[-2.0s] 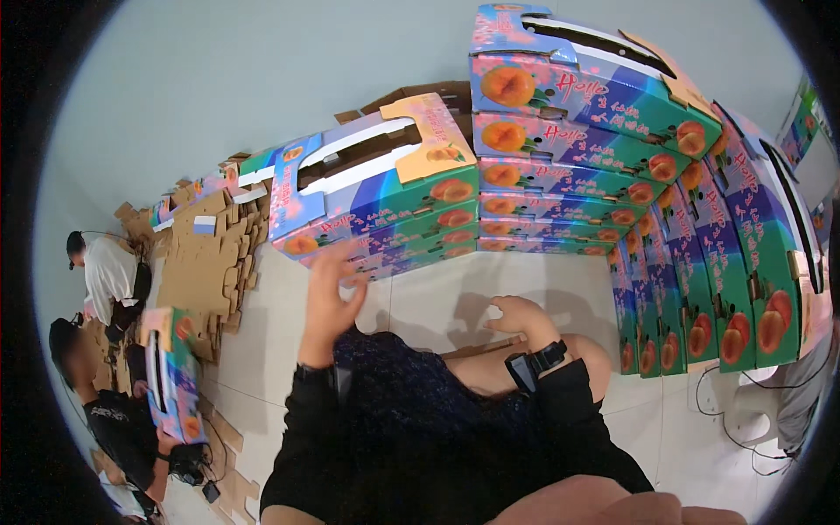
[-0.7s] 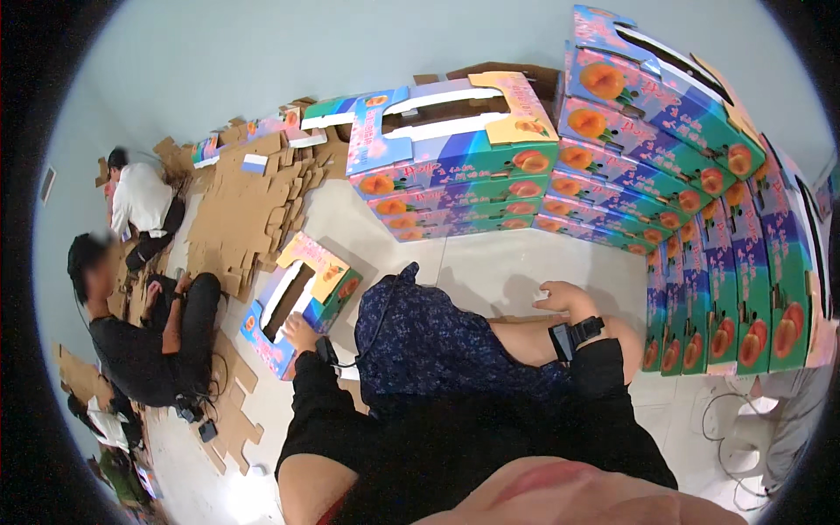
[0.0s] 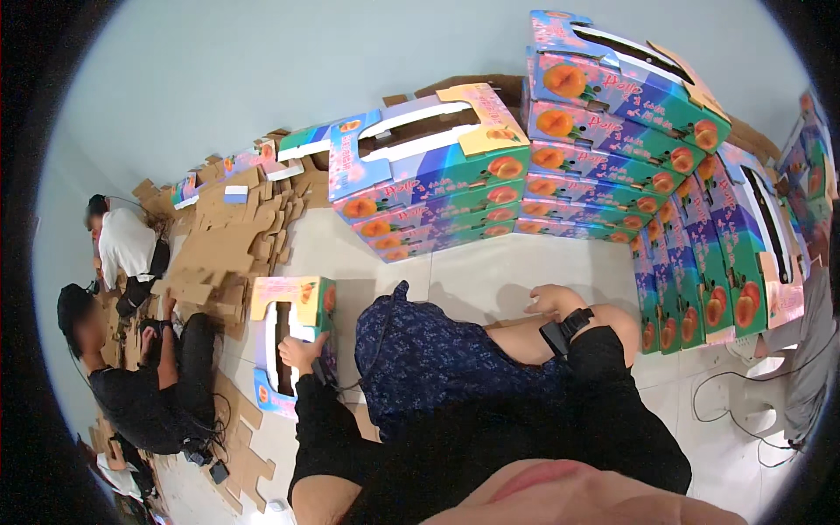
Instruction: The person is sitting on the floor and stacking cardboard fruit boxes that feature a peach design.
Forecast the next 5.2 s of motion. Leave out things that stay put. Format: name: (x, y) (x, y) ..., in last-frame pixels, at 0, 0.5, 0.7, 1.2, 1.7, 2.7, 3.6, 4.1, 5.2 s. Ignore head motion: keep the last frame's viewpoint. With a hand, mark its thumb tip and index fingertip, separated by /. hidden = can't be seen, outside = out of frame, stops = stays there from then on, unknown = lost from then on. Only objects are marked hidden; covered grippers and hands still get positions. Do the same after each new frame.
peach-print cardboard fruit box: (293, 341) (198, 236) (273, 146) (417, 127) (426, 120) (419, 123) stops
peach-print cardboard fruit box: (626, 79) (626, 79) (626, 79) (626, 79) (626, 79) (626, 79) (621, 77) (667, 98) (758, 203)
left hand: (324, 335)/(294, 341) (273, 258)/(209, 259) (332, 190)/(259, 156) (435, 149)/(405, 108) (454, 130)/(426, 95) (511, 326)/(500, 327) (521, 337)/(516, 337) stops
right hand: (526, 313)/(533, 296) (516, 311)/(521, 292) (517, 309)/(521, 294) (506, 312)/(512, 298) (507, 316)/(510, 306) (514, 316)/(517, 299) (632, 87)/(648, 64) (682, 124)/(694, 65) (601, 101)/(612, 64)

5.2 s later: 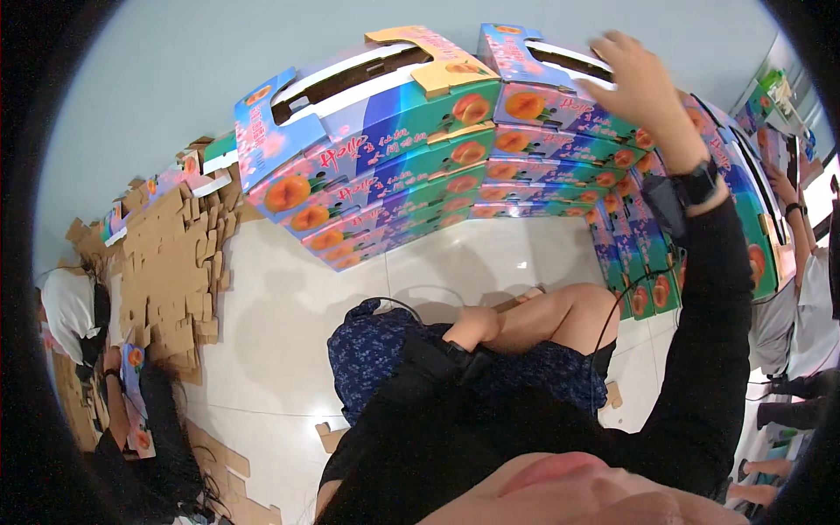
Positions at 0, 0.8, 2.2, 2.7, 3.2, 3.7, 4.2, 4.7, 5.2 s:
peach-print cardboard fruit box: (364, 112) (344, 118) (361, 114) (364, 118) (364, 118) (364, 118) (366, 109) (376, 124) (593, 82)
left hand: (495, 323)/(488, 325) (501, 321)/(488, 317) (489, 317)/(479, 313) (488, 320)/(479, 313) (479, 325)/(470, 320) (476, 320)/(472, 312) (489, 319)/(476, 311) stops
right hand: (582, 83)/(595, 46) (408, 140)/(330, 94) (382, 144)/(335, 121) (489, 292)/(489, 272) (479, 315)/(475, 309) (464, 278)/(455, 266) (383, 136)/(362, 70) (475, 122)/(408, 113) (648, 108)/(625, 37)

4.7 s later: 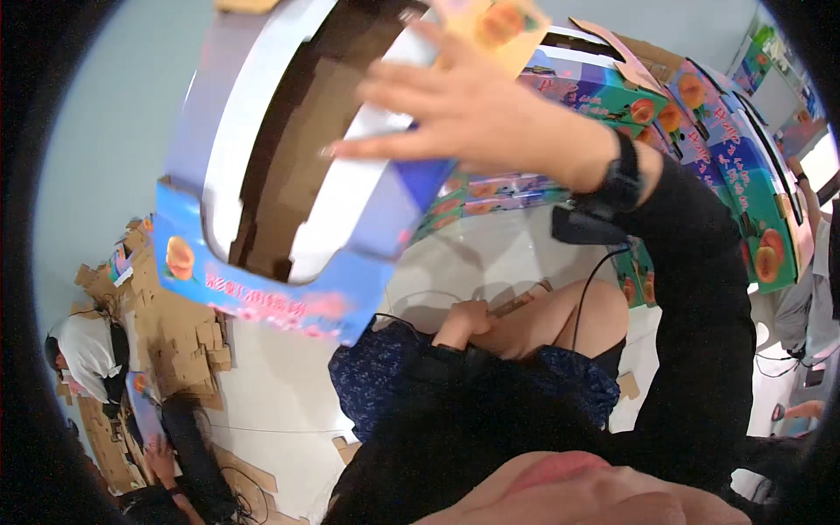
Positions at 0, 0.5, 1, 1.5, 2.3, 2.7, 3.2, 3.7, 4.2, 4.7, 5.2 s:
peach-print cardboard fruit box: (328, 151) (572, 57) (567, 66) (571, 55) stops
left hand: (494, 321)/(485, 312) (492, 322)/(481, 316) (490, 323)/(480, 316) (493, 321)/(482, 318) (489, 322)/(483, 317) (484, 326)/(481, 323) (490, 330)/(486, 322) (494, 332)/(489, 324) (491, 332)/(488, 328) (479, 331)/(477, 325) (497, 313)/(494, 299)
right hand: (433, 130)/(341, 144) (639, 81)/(600, 1) (618, 72)/(598, 18) (626, 65)/(606, 9) (505, 239)/(500, 192) (497, 320)/(496, 311) (493, 313)/(475, 303) (494, 313)/(479, 305) (493, 314)/(484, 309) (491, 315)/(485, 310) (486, 294)/(476, 281)

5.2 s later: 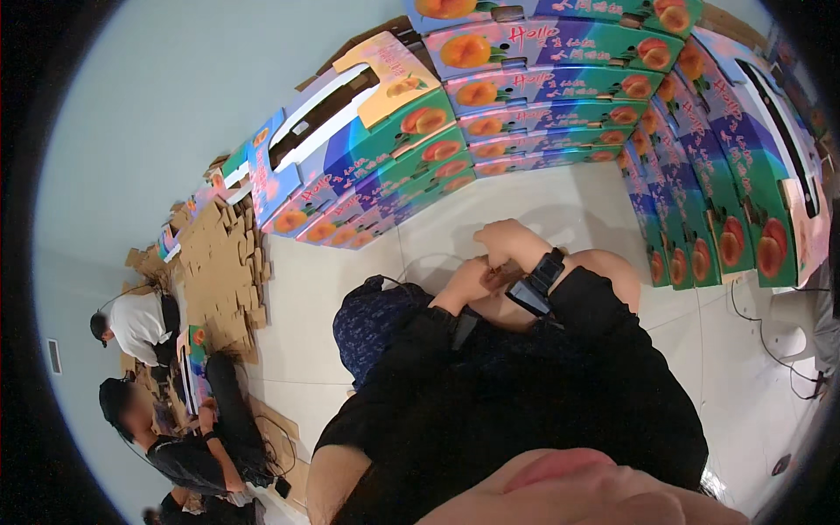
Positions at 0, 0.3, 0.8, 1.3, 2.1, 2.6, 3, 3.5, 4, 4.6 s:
peach-print cardboard fruit box: (558, 10) (558, 10) outside outside (774, 101) (766, 89) (767, 88) (767, 93) (764, 92) (780, 125)
right hand: (491, 257)/(484, 244) (495, 188)/(486, 165) outside outside unknown

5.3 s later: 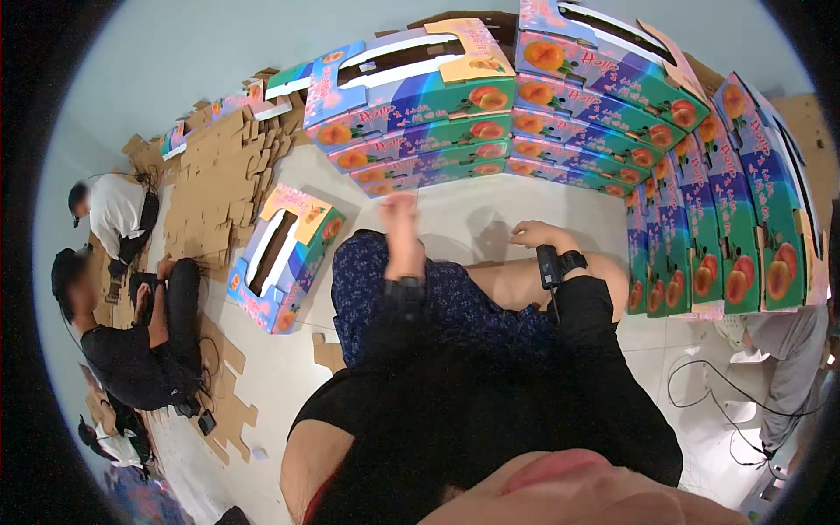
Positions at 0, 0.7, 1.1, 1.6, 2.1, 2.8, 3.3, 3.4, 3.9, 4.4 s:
peach-print cardboard fruit box: (283, 259) (283, 259) (282, 257) (289, 263) (208, 224) (299, 87) (384, 64) (396, 72) (408, 74) (402, 71)
left hand: (403, 200)/(400, 196) (324, 278)/(289, 258) (310, 267)/(281, 249) (321, 274)/(287, 263) (272, 221)/(225, 235) (322, 140)/(281, 93) (366, 85)/(355, 23) (382, 96)/(365, 42) (409, 73)/(373, 43) (413, 88)/(375, 55)
right hand: (511, 244)/(517, 236) (513, 254)/(522, 252) (515, 253)/(520, 249) (508, 249)/(511, 245) (502, 258)/(506, 251) (491, 257)/(494, 247) (481, 250)/(484, 244) stops

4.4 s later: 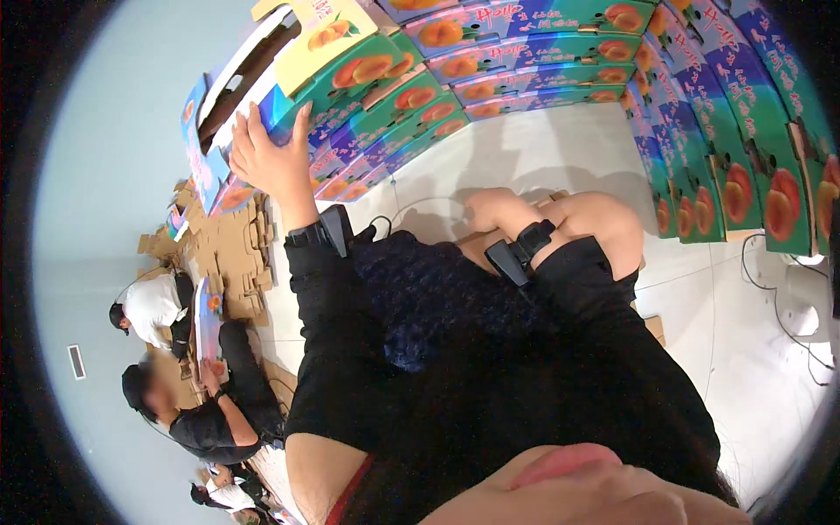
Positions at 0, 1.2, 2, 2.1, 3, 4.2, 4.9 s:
left hand: (308, 107)/(254, 103) (305, 96)/(255, 98) (301, 68)/(255, 75) (301, 67)/(256, 73) (411, 126)/(372, 101) (413, 113)/(383, 90) (430, 114)/(380, 92)

